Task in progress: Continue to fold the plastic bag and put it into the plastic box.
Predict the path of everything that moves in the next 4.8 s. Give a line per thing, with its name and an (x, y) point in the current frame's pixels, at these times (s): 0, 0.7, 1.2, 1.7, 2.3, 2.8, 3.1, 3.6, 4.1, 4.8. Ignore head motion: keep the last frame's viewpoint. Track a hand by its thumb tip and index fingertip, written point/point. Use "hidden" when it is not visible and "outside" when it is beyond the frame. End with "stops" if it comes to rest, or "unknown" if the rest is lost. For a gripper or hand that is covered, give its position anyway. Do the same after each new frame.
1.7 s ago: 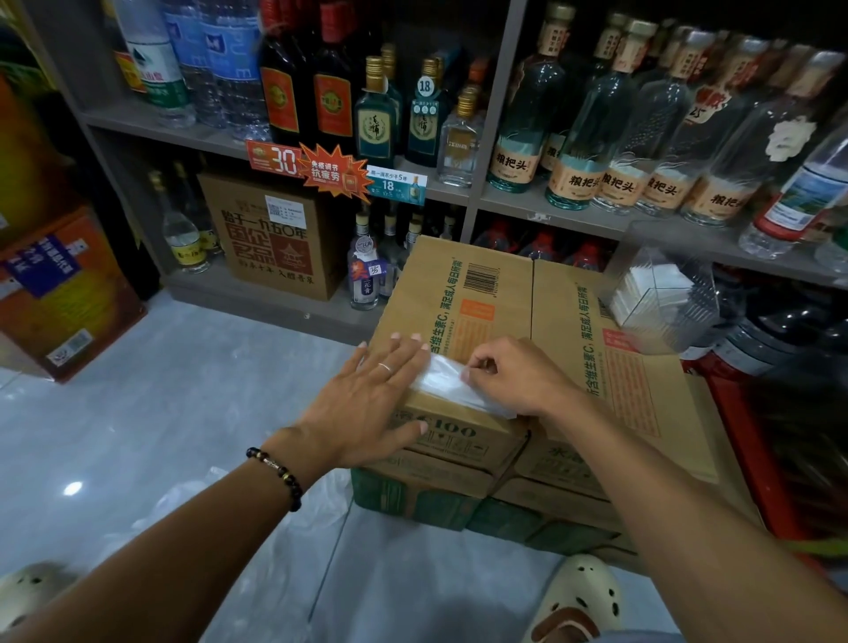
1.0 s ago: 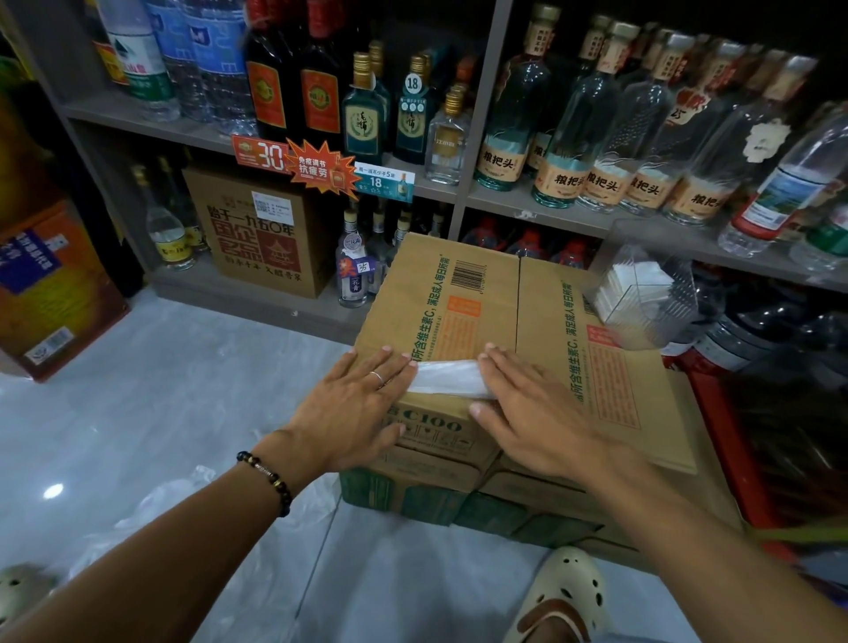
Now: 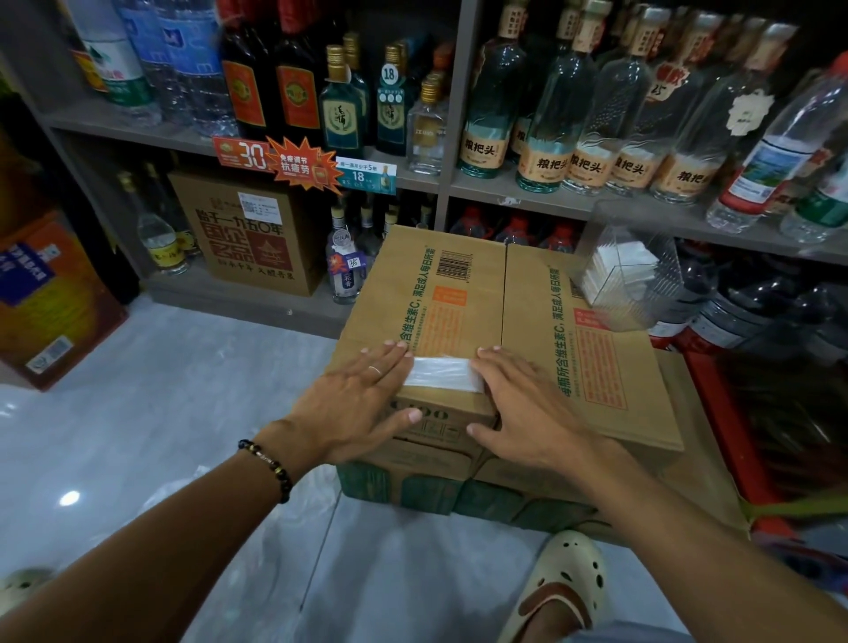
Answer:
thin white plastic bag: (443, 374) (427, 371) (428, 350) (417, 359) (425, 368) (429, 374) (413, 371) (383, 402) (501, 342) (666, 237)
left hand: (421, 406)/(412, 347) (416, 436)/(410, 369) (394, 443)/(413, 364) (390, 386)/(385, 346) (425, 407)/(418, 362) (427, 410)/(421, 368) (389, 416)/(385, 386) (361, 394)/(360, 408) (468, 333)/(464, 341) (605, 261)/(598, 226)
right hand: (460, 422)/(465, 351) (460, 412)/(455, 410) (441, 324)/(432, 332) (441, 347)/(435, 340) (425, 403)/(432, 344) (420, 409)/(431, 342) (425, 412)/(433, 340) (386, 422)/(394, 356) (516, 341)/(511, 340) (685, 231)/(682, 241)

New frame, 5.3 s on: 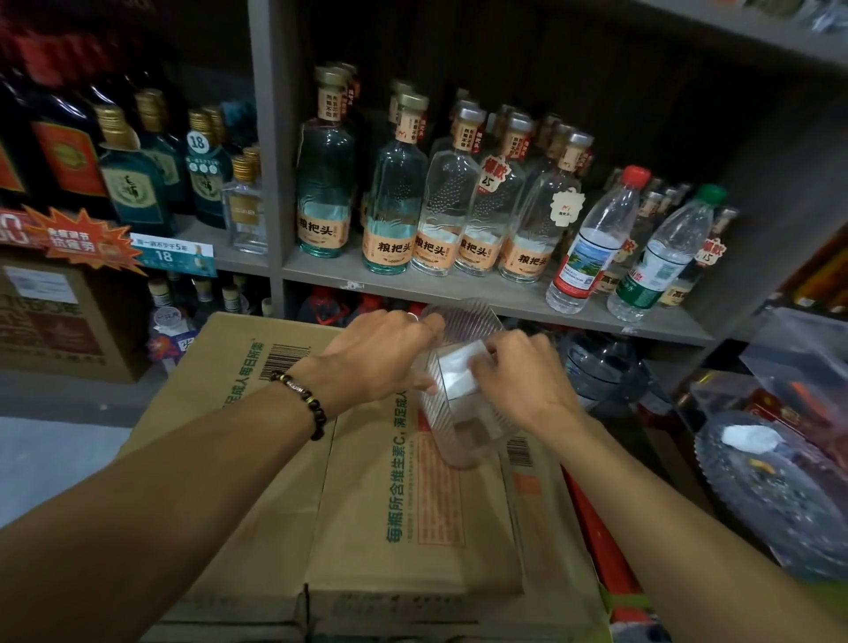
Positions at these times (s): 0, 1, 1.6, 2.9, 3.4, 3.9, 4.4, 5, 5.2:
thin white plastic bag: (462, 369) (471, 388) (470, 392) hidden hidden hidden hidden hidden hidden
clear ribbed plastic box: (466, 384) (479, 393) (471, 400) (477, 357) stops
left hand: (441, 377)/(434, 331) (449, 383)/(451, 332) (451, 392)/(448, 348) outside outside outside outside outside outside
right hand: (475, 352)/(483, 368) (462, 445)/(454, 404) (478, 431)/(479, 391) (118, 627)/(146, 584) outside outside outside outside outside

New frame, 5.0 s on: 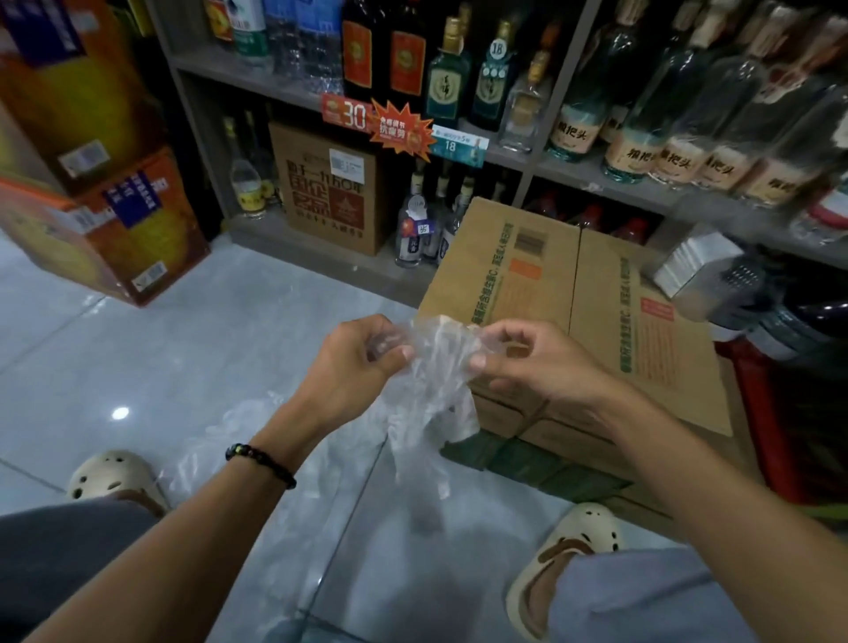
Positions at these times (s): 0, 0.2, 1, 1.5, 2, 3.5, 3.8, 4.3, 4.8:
thin white plastic bag: (432, 391) (447, 390) (511, 326) (508, 303) (528, 299) (497, 302) (512, 300) (542, 316) (525, 317)
left hand: (411, 346)/(402, 354) (410, 341)/(400, 352) (498, 234)/(494, 248) (492, 225)/(489, 233) (462, 216)/(469, 241) (457, 358)/(463, 318) (503, 337)/(493, 308) (475, 389)/(488, 311) (461, 382)/(487, 317)
right hand: (463, 358)/(463, 348) (511, 341)/(512, 348) (540, 344)/(539, 325) (541, 329)/(545, 312) (627, 259)/(638, 257) (493, 300)/(498, 271) (552, 304)/(558, 279) (566, 352)/(570, 360) (543, 319)/(539, 314)

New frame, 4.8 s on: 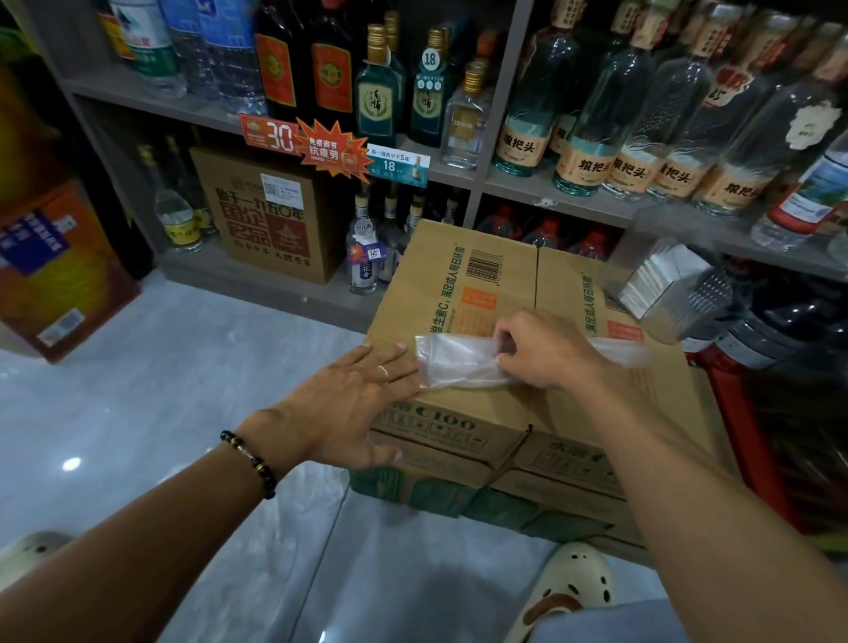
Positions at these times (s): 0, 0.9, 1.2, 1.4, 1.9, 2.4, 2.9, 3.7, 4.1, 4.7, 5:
thin white plastic bag: (480, 361) (530, 358) (506, 369) (512, 369) (527, 370) (517, 364) (498, 356) (499, 356) (519, 361) (505, 373) (497, 352)
left hand: (408, 450)/(435, 364) (449, 377)/(452, 333) (453, 377)/(455, 333) (451, 380)/(453, 335) (467, 390)/(454, 368) (447, 377)/(443, 379) (426, 335)/(428, 306) (440, 373)/(426, 351) (441, 374)/(430, 345) (433, 408)/(421, 378) (421, 395)/(410, 395)
right hand: (501, 358)/(496, 354) (470, 372)/(479, 333) (558, 372)/(572, 336) (561, 376)/(567, 340) (561, 387)/(554, 394) (570, 386)/(562, 391) (563, 350)/(559, 356) (536, 347)/(532, 332) (475, 387)/(485, 341) (552, 385)/(569, 335) (480, 402)/(479, 365)

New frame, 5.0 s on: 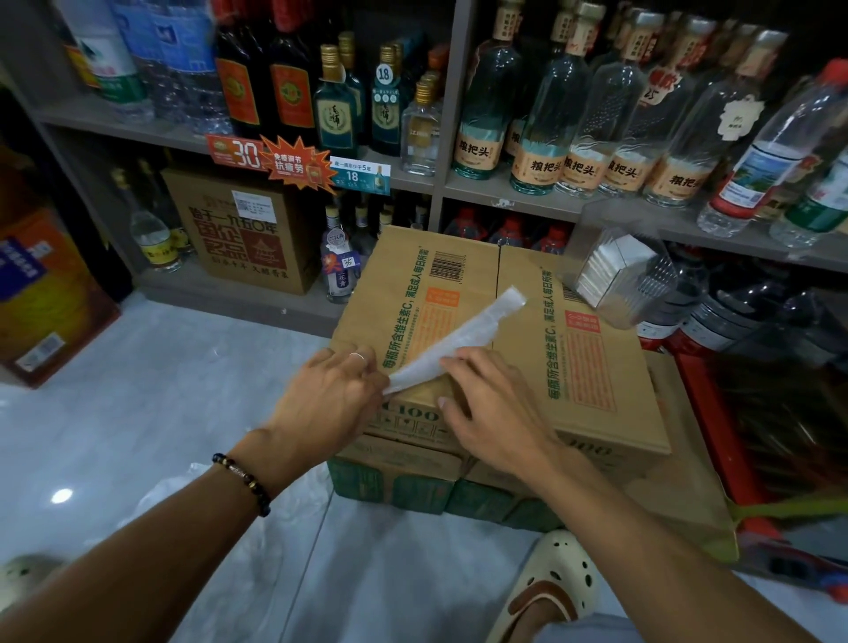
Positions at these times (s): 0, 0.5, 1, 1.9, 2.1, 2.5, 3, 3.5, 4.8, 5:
thin white plastic bag: (453, 345) (445, 358) (454, 349) (446, 363) (449, 364) (446, 361) (440, 361) (459, 369) (413, 362) (408, 371)
left hand: (382, 390)/(373, 391) (415, 421)/(426, 338) (426, 422)/(442, 351) (434, 385)/(429, 317) (435, 379)/(429, 326) (425, 378)/(406, 350) (492, 389)/(481, 344) (449, 397)/(436, 346) (378, 435)/(402, 373) (373, 406)/(374, 364)
right hand: (439, 393)/(438, 358) (455, 379)/(468, 404) (471, 344)/(469, 365) (445, 344)/(449, 361) (451, 340)/(447, 349) (481, 344)/(473, 334) (481, 399)/(485, 351) (478, 402)/(485, 350) (419, 337)/(403, 341) (417, 355)/(410, 350)

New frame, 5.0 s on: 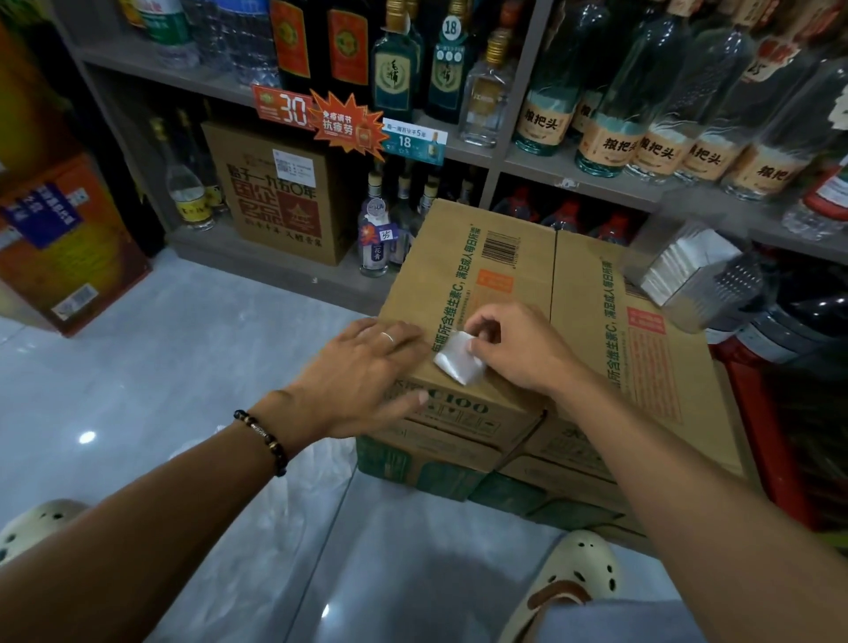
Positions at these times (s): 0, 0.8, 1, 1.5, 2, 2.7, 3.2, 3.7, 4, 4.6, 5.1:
thin white plastic bag: (458, 358) (460, 366) (456, 363) (437, 358) (419, 371) (664, 306) (754, 271) (749, 271) (762, 261) (788, 243) (753, 262)
clear ribbed plastic box: (696, 265) (696, 265) (696, 265) (696, 265) (696, 265) (696, 265) (707, 271) (717, 243) (766, 207) (821, 172) (724, 222)
left hand: (423, 393)/(423, 347) (471, 397)/(461, 335) (456, 402)/(449, 345) (398, 388)/(388, 377) (395, 357)/(394, 382) (611, 283)/(600, 286) (708, 270)/(686, 215) (713, 254)/(694, 195) (754, 229)/(734, 160) (798, 200)/(799, 111) (726, 235)/(699, 172)
right hand: (469, 342)/(462, 336) (455, 389)/(459, 328) (451, 393)/(459, 329) (444, 400)/(457, 327) (424, 380)/(437, 320) (690, 302)/(687, 325) (787, 262)/(776, 277) (785, 262)/(774, 279) (784, 245)/(780, 266) (771, 277)/(764, 249) (754, 286)/(746, 259)

